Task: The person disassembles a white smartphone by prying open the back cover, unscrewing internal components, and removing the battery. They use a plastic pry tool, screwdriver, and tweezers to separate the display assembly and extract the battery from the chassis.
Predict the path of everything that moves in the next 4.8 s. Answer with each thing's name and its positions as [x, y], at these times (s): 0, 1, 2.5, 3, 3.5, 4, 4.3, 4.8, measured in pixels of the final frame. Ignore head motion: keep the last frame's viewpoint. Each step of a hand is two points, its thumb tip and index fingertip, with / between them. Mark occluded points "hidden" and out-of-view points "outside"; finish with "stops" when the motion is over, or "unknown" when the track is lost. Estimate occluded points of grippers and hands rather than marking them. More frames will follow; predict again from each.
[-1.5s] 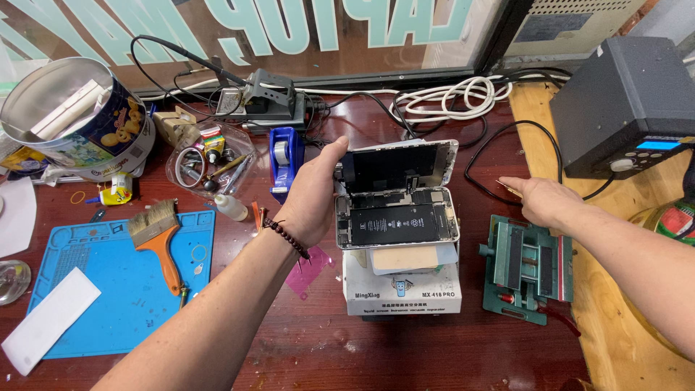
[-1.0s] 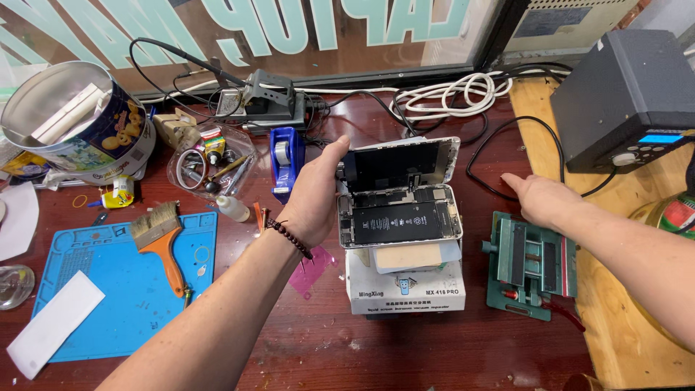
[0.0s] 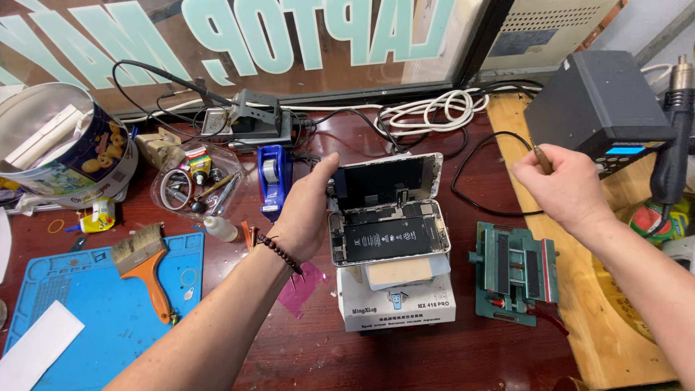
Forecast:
white smartphone: [388, 224] [375, 227] [389, 225] [374, 231] [361, 232] stops
brass-handled screwdriver: [542, 159] [416, 195] [531, 165] [408, 201] [389, 206] [424, 192] [403, 201] [394, 205]
left hand: [333, 157]/[357, 172] [348, 153]/[370, 166] [330, 158]/[353, 171] [340, 155]/[362, 171] [348, 151]/[369, 166] [350, 153]/[369, 165] [352, 152]/[375, 166] [354, 150]/[375, 164]
right hand: [512, 171]/[521, 179] [415, 221]/[425, 218] [507, 169]/[508, 173] [411, 215]/[407, 192] [411, 209]/[397, 195] [423, 208]/[421, 187] [415, 212]/[413, 190] [415, 215]/[406, 193]

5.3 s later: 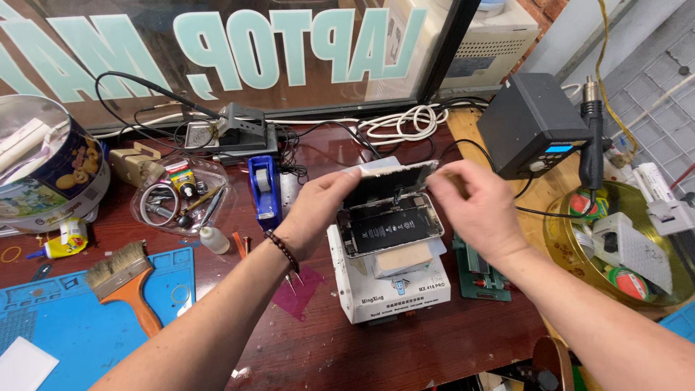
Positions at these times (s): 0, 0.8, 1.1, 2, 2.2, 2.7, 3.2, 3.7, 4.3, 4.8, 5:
white smartphone: [389, 217] [382, 232] [382, 232] [382, 232] [382, 232] [408, 223] [403, 230] [400, 225] [404, 226] stops
brass-handled screwdriver: [359, 206] [275, 218] [190, 278] [234, 273] stops
flat metal pry tool: hidden [225, 362] [225, 362] [210, 375] [268, 327] [439, 186] [473, 204] [487, 197] [452, 211] [448, 226] [444, 231]
left hand: [358, 173]/[369, 183] [285, 238]/[281, 236] [224, 285]/[215, 299] [215, 332]/[192, 325] [261, 239]/[254, 213] [363, 260]/[374, 195] [374, 219]/[365, 209] [347, 180]/[351, 161] [370, 266]/[366, 162] [364, 266]/[364, 160] [362, 263]/[363, 157]
right hand: [435, 184]/[439, 181] [310, 196]/[314, 161] [286, 220]/[280, 214] [329, 204]/[320, 201] [334, 198]/[328, 203] [439, 174]/[430, 180] [485, 196]/[473, 194] [478, 210]/[460, 195] [433, 215]/[420, 221] [426, 236]/[417, 237] [427, 256]/[416, 245]

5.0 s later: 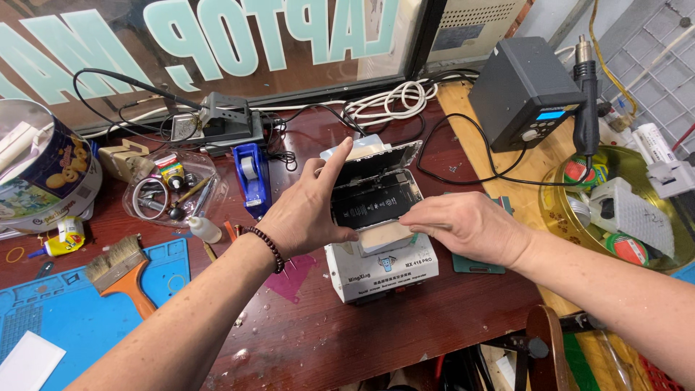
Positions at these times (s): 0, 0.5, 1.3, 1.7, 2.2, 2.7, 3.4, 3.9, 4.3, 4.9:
flat metal pry tool: [432, 206] [422, 221] [451, 190] [448, 193] [429, 178] [415, 182] [425, 187] [443, 181] stops
left hand: [352, 243]/[345, 136] [351, 243]/[343, 136] [356, 241]/[343, 137] [357, 242]/[345, 138] [339, 215]/[343, 138] [335, 215]/[343, 138] [339, 198]/[342, 137] [352, 208]/[338, 138] [357, 244]/[338, 139] [356, 244]/[340, 142]
right hand: [416, 232]/[405, 222] [409, 226]/[401, 217] [429, 190]/[415, 197] [423, 197]/[411, 200] [403, 207]/[425, 173] [396, 216]/[412, 177] [404, 208]/[408, 195] [442, 177]/[431, 190] [438, 181]/[427, 196] [433, 185]/[424, 194]

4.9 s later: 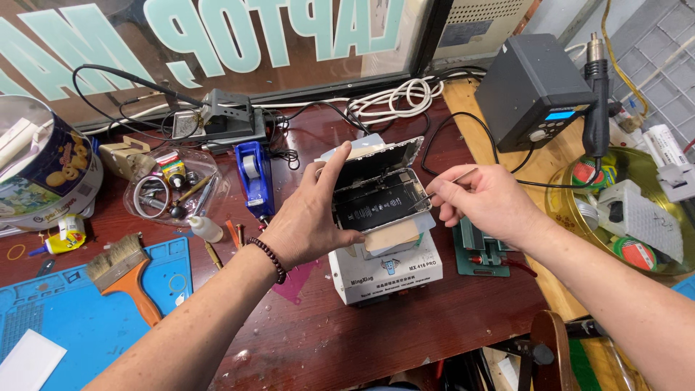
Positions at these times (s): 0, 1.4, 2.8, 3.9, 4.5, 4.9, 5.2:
flat metal pry tool: [445, 186] [441, 248] [459, 180] [430, 184] [420, 181] [430, 187] [467, 152]
left hand: [359, 245]/[344, 142] [356, 241]/[343, 142] [355, 242]/[343, 143] [358, 242]/[345, 143] [358, 240]/[346, 142] [365, 224]/[347, 142] [342, 171]/[348, 147]
right hand: [438, 185]/[429, 194] [420, 241]/[419, 224] [464, 165]/[440, 177] [410, 215]/[421, 204] [401, 219]/[426, 196] [406, 214]/[420, 193] [459, 160]/[446, 175]

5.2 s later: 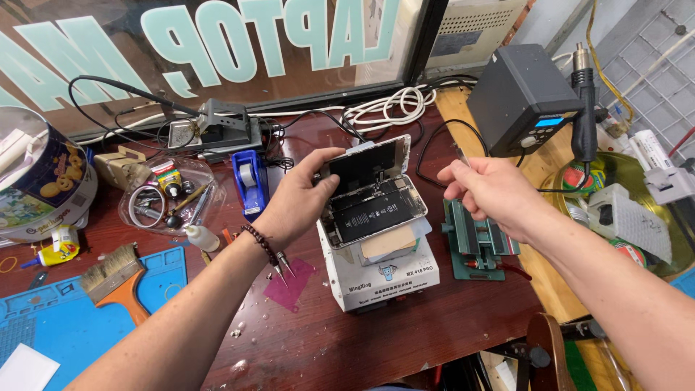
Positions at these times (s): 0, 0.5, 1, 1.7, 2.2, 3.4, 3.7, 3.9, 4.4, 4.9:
white smartphone: [375, 204] [370, 207] [368, 209] [369, 208] [369, 210] [370, 208] [357, 209] [357, 210] [363, 206] [361, 206]
flat metal pry tool: [460, 159] [434, 192] [425, 193] [413, 163] [411, 166] [408, 160] [361, 185] [355, 185] [356, 185] [345, 187]
left hand: [338, 179]/[344, 155] [323, 164]/[333, 154] [315, 152]/[348, 161] [314, 150]/[340, 161] [315, 149]/[342, 158] [320, 149]/[346, 157] [325, 147]/[349, 160] stops
right hand: [453, 167]/[441, 181] [409, 217]/[414, 212] [403, 220]/[414, 212] [405, 184]/[395, 177] [404, 178]/[392, 177] [398, 174]/[390, 172] [354, 210]/[359, 198] [351, 206]/[356, 199] [352, 207]/[360, 202] [353, 204]/[360, 205]

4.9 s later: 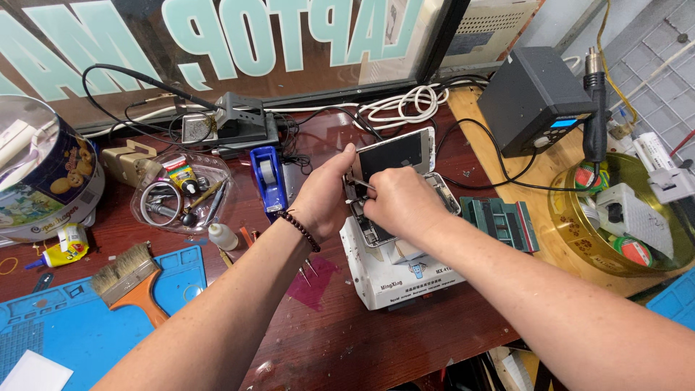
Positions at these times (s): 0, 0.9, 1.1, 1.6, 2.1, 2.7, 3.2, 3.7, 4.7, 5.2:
flat metal pry tool: [364, 185] [404, 210] [405, 208] [439, 174] [397, 204] stops
right hand: [372, 202]/[378, 203] [391, 181]/[379, 189] [392, 178]/[376, 192] [439, 149]/[422, 173] [404, 198]/[388, 199] [404, 197]/[388, 199] [401, 196]/[389, 199] [403, 198]/[392, 204] [399, 196]/[388, 203] [397, 202]/[387, 204]

